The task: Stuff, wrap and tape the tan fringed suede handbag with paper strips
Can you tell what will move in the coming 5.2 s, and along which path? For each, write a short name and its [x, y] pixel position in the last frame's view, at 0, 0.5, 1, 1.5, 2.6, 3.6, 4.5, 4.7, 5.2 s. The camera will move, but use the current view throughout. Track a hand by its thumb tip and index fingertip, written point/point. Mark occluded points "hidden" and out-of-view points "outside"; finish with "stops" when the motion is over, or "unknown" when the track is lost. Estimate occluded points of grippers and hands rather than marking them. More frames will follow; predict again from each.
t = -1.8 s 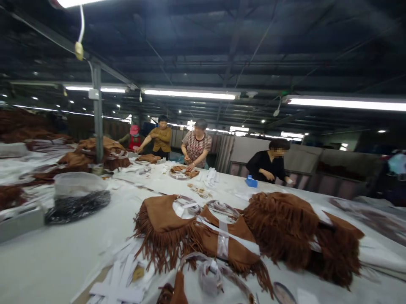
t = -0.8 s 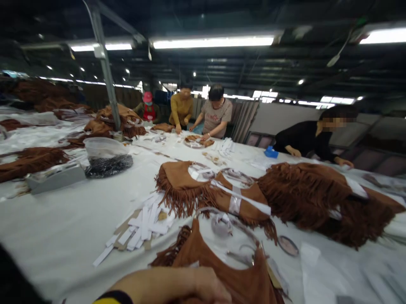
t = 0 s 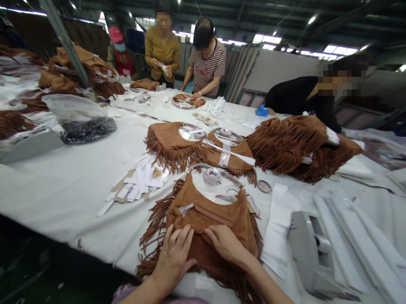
left hand: [194, 255]/[194, 230] [195, 264]/[194, 231] [193, 264]/[191, 238] [196, 232]/[189, 230] [218, 237]/[210, 231] [221, 228]/[208, 230] [205, 234]/[203, 230] [204, 229]/[204, 229] [205, 235]/[203, 228]
right hand: [206, 227]/[208, 242] [209, 218]/[211, 230] [215, 204]/[218, 204] [217, 201]/[219, 203] [216, 201]/[219, 203] [221, 243]/[222, 237] [220, 255]/[222, 255] [213, 245]/[215, 241] [199, 243]/[203, 241]

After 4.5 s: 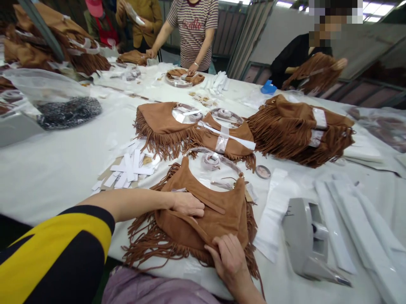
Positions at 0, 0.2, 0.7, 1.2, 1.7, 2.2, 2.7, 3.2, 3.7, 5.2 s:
tan fringed suede handbag: [203, 218] [203, 218] [205, 218] [210, 211] [200, 216] stops
left hand: [197, 221]/[195, 217] [197, 216]/[197, 216] [197, 221]/[196, 215] [209, 203]/[207, 198] [153, 223]/[152, 224] [171, 227]/[173, 223] [169, 222]/[166, 227] [173, 241]/[180, 229] [185, 237]/[189, 220] [205, 277]/[205, 240]
right hand: [211, 243]/[212, 244] [204, 233]/[206, 229] [190, 230]/[194, 229] [192, 214]/[190, 217] [191, 214]/[194, 220] [193, 216]/[196, 219] [191, 219]/[193, 230] [199, 228]/[198, 230] [209, 193]/[215, 194] [208, 189]/[217, 191]

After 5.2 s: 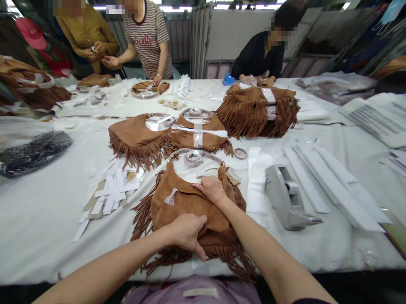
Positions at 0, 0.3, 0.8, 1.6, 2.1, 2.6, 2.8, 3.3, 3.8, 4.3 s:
tan fringed suede handbag: [192, 211] [191, 208] [194, 209] [195, 212] [233, 186] [200, 209] [199, 215] [196, 217] [196, 216] [197, 213]
left hand: [206, 260]/[201, 230] [217, 243]/[211, 221] [234, 221]/[222, 221] [232, 224]/[222, 228] unknown
right hand: [194, 184]/[204, 183] [194, 183]/[203, 182] [200, 177]/[204, 179] [236, 231]/[234, 231] [263, 174]/[255, 174] [238, 220]/[236, 218] [239, 227]/[235, 218] [238, 226]/[236, 214] [211, 238]/[205, 233] [202, 240]/[203, 241]

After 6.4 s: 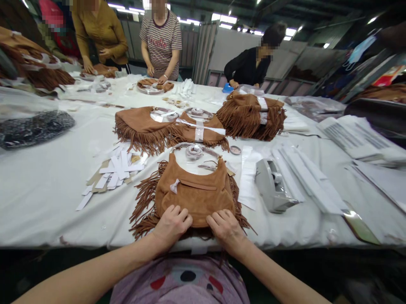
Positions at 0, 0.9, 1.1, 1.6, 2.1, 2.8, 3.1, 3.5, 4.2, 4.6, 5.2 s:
left hand: [186, 220]/[187, 220] [164, 220]/[166, 219] [166, 221]/[170, 222] [183, 227]/[190, 222] unknown
right hand: [212, 221]/[212, 224] [225, 219]/[215, 215] [217, 226]/[205, 217] [214, 223]/[198, 217] [213, 225]/[197, 220] [211, 218]/[213, 220] [212, 213]/[218, 217] [211, 207]/[215, 212] [211, 204]/[208, 205] [235, 191]/[230, 190] [238, 201]/[235, 203]

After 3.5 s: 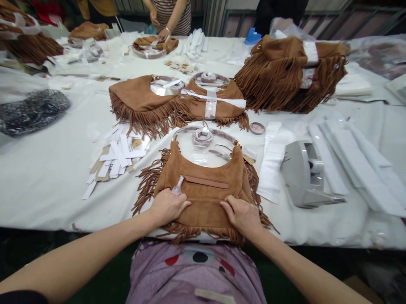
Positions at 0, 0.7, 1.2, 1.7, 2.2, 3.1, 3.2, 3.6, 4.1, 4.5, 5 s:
tan fringed suede handbag: [203, 196] [202, 197] [202, 197] [203, 196] [205, 197] [207, 194] [205, 193] [205, 195] [206, 204] [206, 197] [206, 198]
left hand: [189, 203]/[180, 203] [200, 209]/[200, 207] [220, 224]/[232, 212] [221, 224]/[235, 217] [220, 223]/[235, 217] [222, 224]/[230, 213] [219, 221]/[223, 210] [199, 211]/[203, 199] [165, 195]/[173, 192] [162, 182]/[164, 183] [160, 186]/[156, 198]
right hand: [223, 203]/[228, 207] [222, 199]/[220, 199] [255, 185]/[248, 182] [257, 197]/[253, 198] [243, 167]/[242, 157] [219, 180]/[219, 171] [212, 194]/[212, 184] [203, 207]/[206, 191] [178, 199]/[178, 193] [172, 206]/[175, 195] [171, 209]/[173, 197]

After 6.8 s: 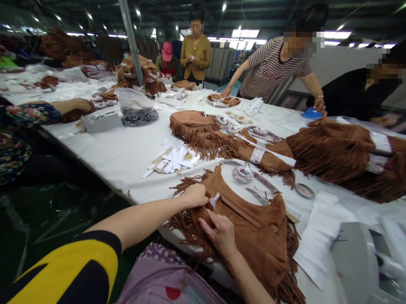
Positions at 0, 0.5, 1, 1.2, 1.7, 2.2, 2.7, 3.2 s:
left hand: [207, 200]/[203, 199] [198, 192]/[197, 195] [204, 225]/[202, 216] [205, 221]/[204, 215] [217, 247]/[227, 240] [212, 232]/[205, 226] [216, 223]/[214, 219] [207, 190]/[203, 187]
right hand: [203, 219]/[206, 210] [203, 220]/[206, 211] [204, 219]/[207, 221] [205, 219]/[208, 220] [250, 269]/[242, 256] [246, 254]/[252, 259] [237, 235]/[234, 228] [224, 223]/[222, 218]

